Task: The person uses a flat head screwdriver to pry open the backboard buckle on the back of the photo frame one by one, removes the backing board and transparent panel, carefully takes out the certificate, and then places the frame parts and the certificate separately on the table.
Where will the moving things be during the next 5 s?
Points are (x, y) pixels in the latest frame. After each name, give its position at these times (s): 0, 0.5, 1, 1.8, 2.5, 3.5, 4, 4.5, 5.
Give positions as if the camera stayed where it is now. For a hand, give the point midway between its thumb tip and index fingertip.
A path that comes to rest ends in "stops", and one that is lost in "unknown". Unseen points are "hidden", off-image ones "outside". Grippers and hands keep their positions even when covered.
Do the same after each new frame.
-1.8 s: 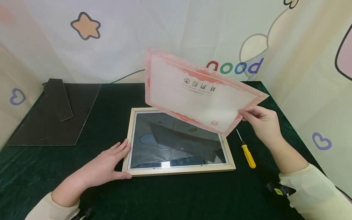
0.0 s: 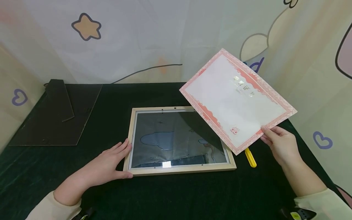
red-bordered certificate: (237, 101) (244, 101) (254, 102) (261, 102) (260, 105) (260, 105) (257, 106) stops
right hand: (259, 125) (264, 125) (269, 126) (273, 123) (272, 121) (276, 122) (272, 123) (276, 122) (225, 137)

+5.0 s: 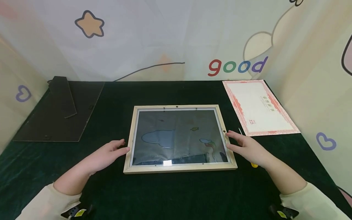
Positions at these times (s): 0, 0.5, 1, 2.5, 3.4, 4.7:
left hand: (133, 142) (137, 142) (138, 137) (136, 138) (139, 136) (142, 143)
right hand: (226, 137) (224, 141) (224, 142) (224, 146) stops

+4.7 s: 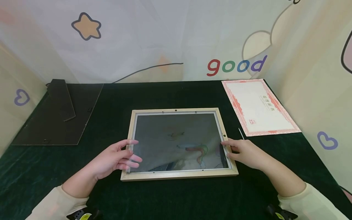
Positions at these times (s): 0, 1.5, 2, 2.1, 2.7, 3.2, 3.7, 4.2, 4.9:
transparent panel: (177, 141) (167, 127) (168, 118) (168, 117) (166, 110) (167, 104) (169, 103) (170, 100) (171, 97)
left hand: (140, 145) (126, 136) (133, 126) (133, 126) (134, 119) (136, 112) (140, 107) (141, 104) (140, 101)

